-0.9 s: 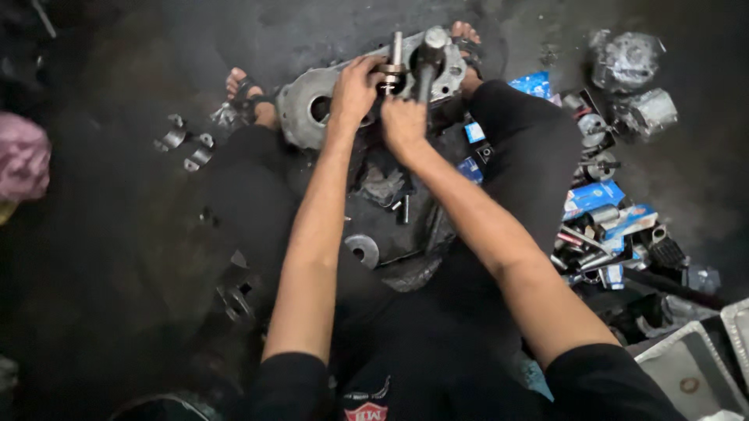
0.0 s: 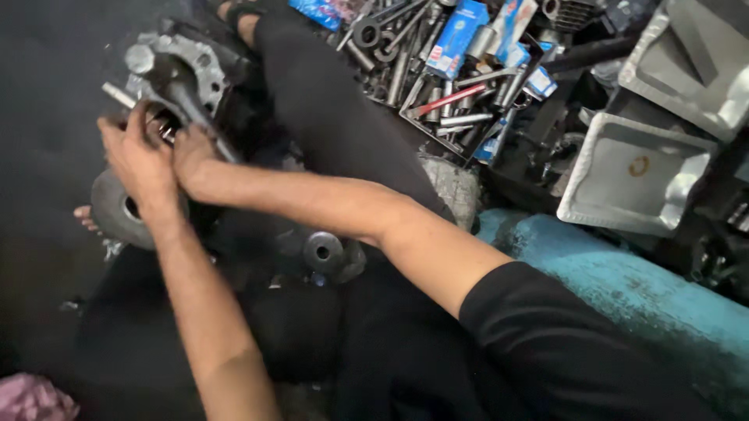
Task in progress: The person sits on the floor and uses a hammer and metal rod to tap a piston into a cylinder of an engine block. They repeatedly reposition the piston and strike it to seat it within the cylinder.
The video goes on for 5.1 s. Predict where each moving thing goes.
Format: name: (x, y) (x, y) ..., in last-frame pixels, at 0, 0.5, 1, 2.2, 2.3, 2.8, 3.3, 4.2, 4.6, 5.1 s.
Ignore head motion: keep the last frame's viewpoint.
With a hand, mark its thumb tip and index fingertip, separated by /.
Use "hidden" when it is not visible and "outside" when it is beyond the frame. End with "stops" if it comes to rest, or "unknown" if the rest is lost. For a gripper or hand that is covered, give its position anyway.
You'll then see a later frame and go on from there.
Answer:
steel shaft with bearing: (154, 120) (153, 126) (158, 118) (158, 106) (155, 106) (130, 109) (142, 116) (156, 111) (155, 109) (132, 103)
steel punch rod: hidden hidden hidden hidden hidden outside (92, 73) (163, 88) (163, 119) (171, 126)
left hand: (153, 128)/(145, 102) (159, 120)/(151, 101) (169, 112)/(133, 82) (169, 92)/(150, 75) (166, 92)/(149, 76) (142, 83)/(126, 70) (140, 91)/(125, 67) (164, 115)/(138, 85) (165, 126)/(135, 86) (178, 118)/(112, 77)
right hand: (185, 169)/(184, 155) (378, 24)/(383, 11) (407, 71)/(412, 48) outside outside outside (83, 71)/(87, 73) (160, 107)/(138, 97) (172, 127)/(143, 126) (181, 134)/(140, 128)

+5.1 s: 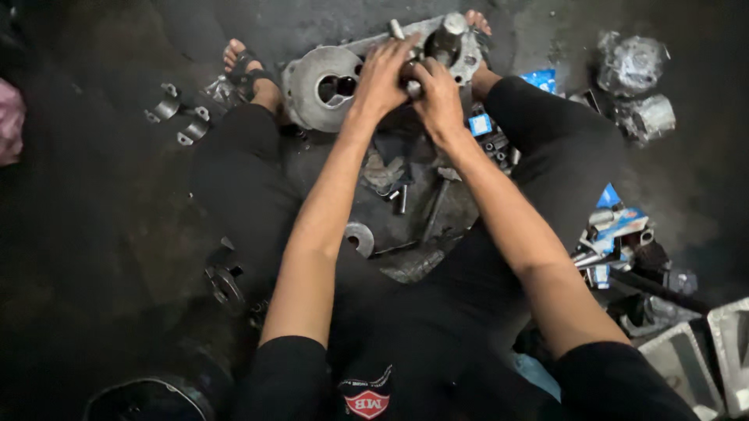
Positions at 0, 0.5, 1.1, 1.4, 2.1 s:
steel punch rod: (412, 82) (392, 83) (374, 78) (373, 91) (417, 79)
left hand: (410, 80)/(421, 26) (415, 61)/(422, 30) (394, 53)/(399, 33) (393, 64)/(398, 47) (426, 65)/(429, 48)
right hand: (415, 92)/(407, 66) (426, 85)/(432, 46) (412, 80)/(418, 79) (405, 79)/(412, 77) (416, 72)/(453, 60)

